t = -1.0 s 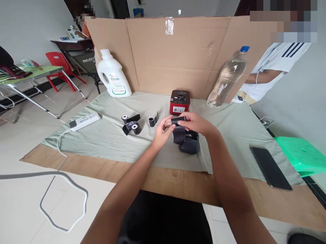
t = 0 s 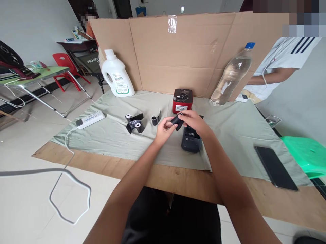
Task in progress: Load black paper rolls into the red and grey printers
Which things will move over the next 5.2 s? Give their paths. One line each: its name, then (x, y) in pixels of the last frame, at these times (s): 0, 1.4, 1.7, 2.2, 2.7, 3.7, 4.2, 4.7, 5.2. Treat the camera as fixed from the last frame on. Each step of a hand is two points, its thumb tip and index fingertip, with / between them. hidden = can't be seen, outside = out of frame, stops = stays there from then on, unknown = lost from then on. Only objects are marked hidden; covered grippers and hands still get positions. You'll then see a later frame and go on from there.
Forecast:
black paper roll: (177, 121) (178, 125) (171, 123) (178, 111) (141, 114) (145, 117) stops
black paper roll: (139, 127) (139, 127) (139, 127) (139, 127) (139, 127) (140, 127) (178, 110) (188, 119) (186, 124)
left hand: (178, 125)/(175, 118) (180, 131)/(178, 120) (172, 127)/(169, 112) (179, 128)/(168, 113) (178, 128)/(174, 117) (177, 127)/(172, 116) (174, 125)/(174, 118) (170, 124)/(168, 118) (176, 125)/(175, 119)
right hand: (178, 116)/(177, 118) (182, 120)/(181, 119) (172, 126)/(169, 123) (174, 110)/(172, 102) (142, 114)/(140, 112) (137, 127)/(140, 125) (180, 110)/(180, 107) (187, 122)/(187, 113) (187, 125)/(182, 122)

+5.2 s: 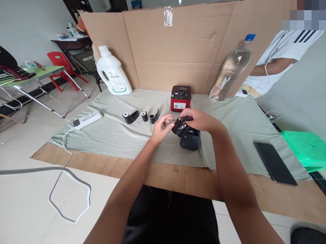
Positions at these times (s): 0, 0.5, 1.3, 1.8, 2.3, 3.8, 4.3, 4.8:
grey portable printer: (191, 139) (191, 139) (191, 139) (192, 130) (191, 134) (190, 136) stops
black paper roll: (184, 122) (188, 118) (191, 128) (191, 129) hidden hidden hidden hidden
left hand: (174, 123)/(173, 117) (189, 142)/(190, 140) (195, 150)/(194, 150) (195, 149)/(194, 149) (193, 146)/(193, 147) (188, 153)/(187, 157) (188, 152)/(188, 156) (190, 147)/(189, 149)
right hand: (185, 122)/(180, 119) (188, 116)/(189, 113) (193, 127)/(193, 126) (194, 128)/(200, 118) (193, 130)/(191, 122) (195, 134)/(191, 124) (196, 125)/(194, 121) (192, 131)/(190, 123)

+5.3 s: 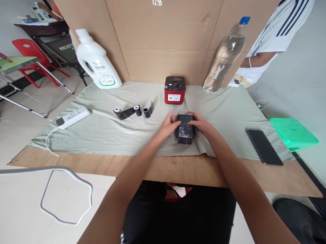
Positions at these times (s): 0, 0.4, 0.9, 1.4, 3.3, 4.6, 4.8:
grey portable printer: (185, 129) (184, 129) (184, 130) (184, 128) (196, 96) stops
red printer with black lid: (175, 90) (175, 90) (175, 90) (175, 90) (175, 93) (178, 126) (179, 127)
left hand: (180, 123)/(176, 119) (176, 120)/(176, 119) (179, 122)/(177, 118) (172, 120)/(172, 118) (171, 97)/(170, 91) (169, 138)/(169, 124) (169, 139)/(169, 125)
right hand: (188, 124)/(186, 114) (187, 122)/(186, 115) (186, 122)/(185, 114) (180, 123)/(187, 113) (173, 100)/(183, 87) (178, 137)/(189, 123) (178, 138)/(189, 123)

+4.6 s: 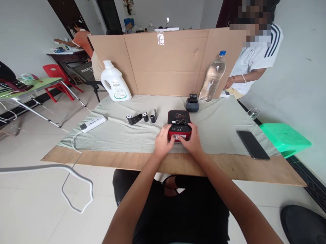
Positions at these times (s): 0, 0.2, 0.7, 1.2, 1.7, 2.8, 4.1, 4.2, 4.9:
black paper roll: hidden hidden hidden hidden hidden (179, 124) (172, 119) (170, 117) (167, 116)
left hand: (172, 136)/(172, 125) (172, 136)/(172, 125) (165, 132)/(170, 128) (166, 122)/(169, 127) (173, 123)/(175, 115) (176, 132)/(181, 132) (167, 119)/(166, 118) (166, 119)/(164, 117) (164, 117)/(163, 115)
right hand: (179, 135)/(187, 124) (179, 135)/(187, 124) (182, 133)/(186, 124) (186, 131)/(186, 125) (187, 130)/(186, 124) (186, 110)/(184, 114) (174, 122)/(169, 119) (170, 121)/(169, 117) (170, 117)/(168, 113)

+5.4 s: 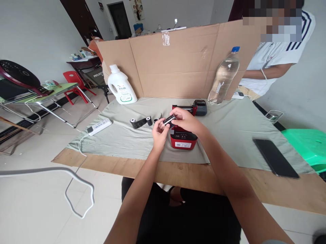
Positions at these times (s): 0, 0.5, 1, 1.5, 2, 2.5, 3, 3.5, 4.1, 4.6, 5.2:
black paper roll: (149, 121) (149, 121) (149, 121) (149, 121) (149, 121) (149, 121) (149, 121) (149, 121) (165, 114) (182, 122) (182, 126)
black paper roll: (169, 120) (172, 120) (170, 123) (173, 125) (164, 122) (161, 124) (132, 131) stops
left hand: (169, 124)/(165, 119) (172, 128)/(167, 125) (174, 130)/(163, 119) (176, 132)/(168, 119) (168, 125)/(161, 116) (165, 126)/(162, 125) (135, 131)/(132, 135) (139, 121)/(135, 120) (165, 119)/(159, 114) (180, 127)/(180, 127) (179, 133)/(179, 135)
right hand: (172, 122)/(170, 117) (170, 116)/(168, 113) (173, 122)/(170, 119) (176, 119)/(175, 117) (169, 122)/(163, 118) (166, 123)/(160, 118) (147, 163)/(139, 161) (147, 161)/(140, 159) (176, 106)/(173, 107) (181, 117)/(187, 122) (186, 126)/(187, 129)

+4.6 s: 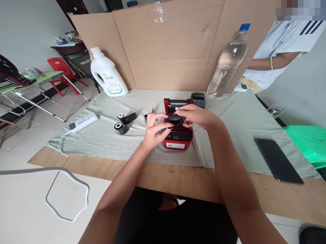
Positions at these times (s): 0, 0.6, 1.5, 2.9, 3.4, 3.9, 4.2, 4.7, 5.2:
red printer with black lid: (178, 134) (178, 134) (178, 134) (178, 129) (177, 129) (176, 129) (174, 124) (175, 95) (174, 95)
black paper roll: (174, 120) (175, 124) (175, 127) hidden hidden hidden hidden hidden hidden
left hand: (171, 126)/(171, 126) (170, 132)/(170, 134) (172, 133)/(174, 133) (161, 128)/(161, 127) (164, 128)/(165, 115) (172, 135)/(173, 132) (173, 137)/(171, 130) (175, 100)/(172, 95) (169, 106)/(168, 101)
right hand: (173, 114)/(180, 120) (180, 124)/(180, 128) (181, 121)/(178, 127) (185, 130)/(180, 110) (186, 128)/(182, 114) (182, 141)/(186, 117) (177, 139)/(186, 116) (176, 103)/(182, 89) (190, 101)/(205, 91)

